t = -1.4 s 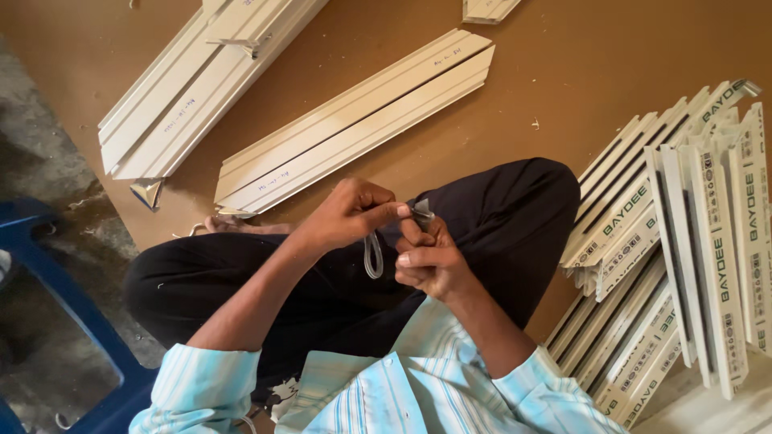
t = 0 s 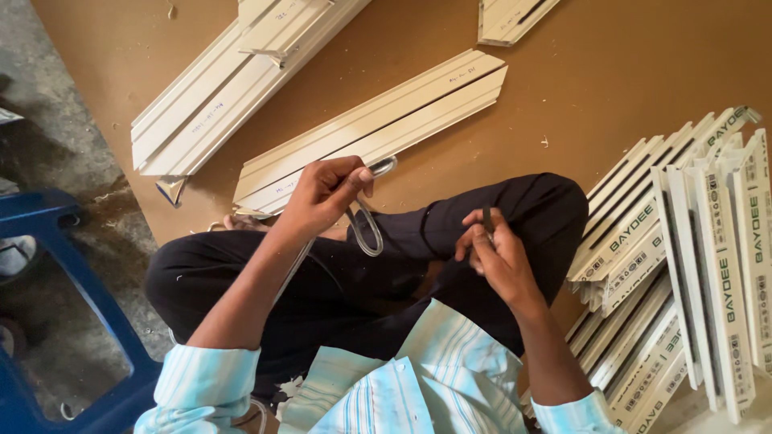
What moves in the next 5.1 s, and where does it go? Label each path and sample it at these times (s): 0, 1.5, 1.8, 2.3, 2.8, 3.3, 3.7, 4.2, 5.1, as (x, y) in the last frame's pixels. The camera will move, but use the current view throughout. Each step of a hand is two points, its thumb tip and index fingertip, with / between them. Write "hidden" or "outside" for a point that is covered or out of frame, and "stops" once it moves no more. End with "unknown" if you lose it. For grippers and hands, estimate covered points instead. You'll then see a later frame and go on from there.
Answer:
small knife with a flat metal blade: (487, 222) (408, 184) (408, 188) (399, 191) (405, 176) (406, 181) (407, 184) (552, 130) (428, 157)
long grey sealing strip: (367, 229) (369, 223) (369, 223) (370, 223) (375, 233) (376, 238) (413, 193) (367, 234) (393, 210)
left hand: (369, 172)/(364, 197) (374, 173)/(365, 182) (372, 171)/(363, 183) (373, 172)/(373, 180) (390, 192)/(385, 197) (397, 197)/(382, 207) (408, 218)/(404, 201) (367, 190)/(358, 211) (386, 174)/(376, 199)
right hand: (473, 226)/(465, 226) (405, 197)/(400, 200) (406, 201)/(408, 215) (404, 202)/(405, 224) (412, 189)/(401, 206) (424, 183)/(420, 199) (425, 186)/(420, 200) (562, 146)/(556, 146) (417, 177)/(414, 172)

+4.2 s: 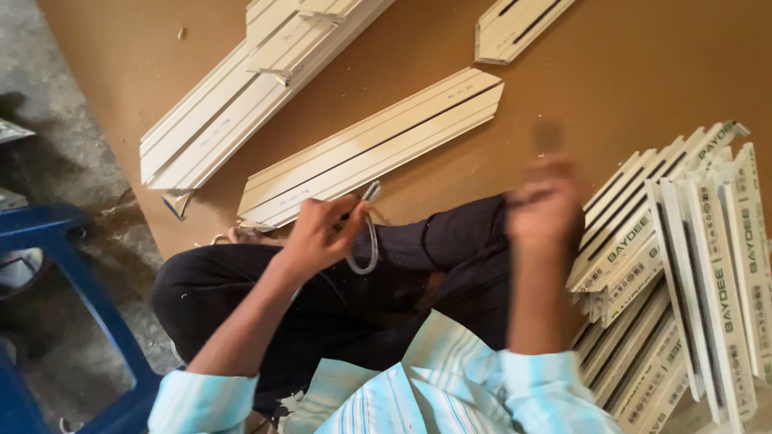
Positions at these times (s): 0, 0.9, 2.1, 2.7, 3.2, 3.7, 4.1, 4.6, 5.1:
small knife with a flat metal blade: (548, 145) (428, 171) (441, 171) (612, 114) (627, 101) (637, 96) (639, 99) (640, 105) (525, 120)
long grey sealing strip: (369, 247) (395, 223) (400, 227) (369, 198) (364, 202) (361, 197) (358, 199) (357, 207) (354, 189)
short piece of grey sealing strip: hidden hidden hidden hidden hidden hidden (498, 154) (513, 149) (482, 168)
left hand: (370, 203)/(361, 224) (387, 188)/(377, 213) (399, 193)/(392, 217) (364, 195)/(373, 218) (356, 210)/(358, 204) (351, 208)/(350, 201) (345, 209)/(348, 204) (339, 211)/(344, 209) (341, 195)/(341, 198)
right hand: (558, 161)/(553, 161) (417, 191)/(415, 186) (409, 173)/(404, 179) (582, 96)/(567, 108) (600, 82)/(586, 97) (614, 75)/(596, 90) (617, 78)/(597, 92) (615, 83)/(597, 101) (511, 121)/(538, 115)

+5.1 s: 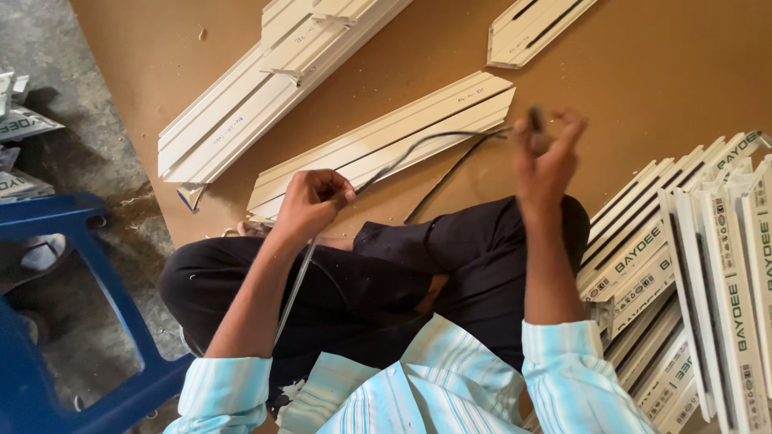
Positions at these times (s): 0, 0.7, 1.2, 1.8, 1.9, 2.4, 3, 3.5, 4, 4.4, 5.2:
small knife with a flat metal blade: (536, 125) (393, 207) (392, 208) (395, 206) (395, 206) (405, 210) (402, 209) (402, 212) (419, 203) (602, 157) (405, 211)
long grey sealing strip: (362, 189) (385, 200) (359, 231) (357, 234) (357, 235) (350, 252) (398, 248) (400, 250) (404, 250) (399, 252) (395, 251)
left hand: (348, 194)/(349, 197) (377, 200)/(377, 199) (382, 201)/(381, 198) (385, 202)/(381, 201) (385, 201)/(379, 199) (397, 217)/(407, 207) (402, 222)/(397, 234) (406, 226)/(398, 240) (401, 221)/(399, 221) (394, 224)/(396, 223) (389, 211)/(380, 227)
right hand: (521, 126)/(550, 120) (392, 213)/(399, 202) (391, 210)/(392, 190) (393, 207)/(392, 198) (392, 208)/(391, 201) (402, 211)/(408, 213) (407, 211)/(418, 212) (409, 216)/(417, 216) (434, 205)/(461, 191) (594, 170)/(614, 164) (415, 223)/(413, 224)

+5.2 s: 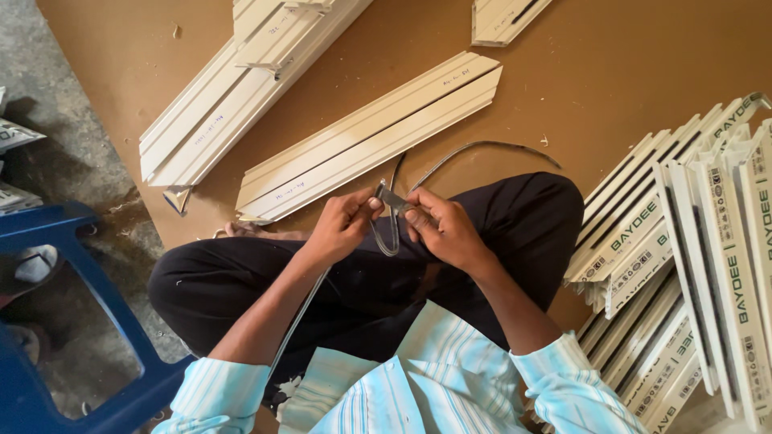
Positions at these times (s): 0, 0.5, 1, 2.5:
small knife with a flat metal blade: (394, 200) (419, 182) (404, 196) (328, 211)
left hand: (378, 201)/(369, 217) (377, 197)/(369, 221) (384, 206)/(372, 224) (417, 309)/(417, 290)
right hand: (404, 212)/(403, 213) (419, 192)/(417, 201) (392, 221)/(391, 208) (335, 213)/(335, 207)

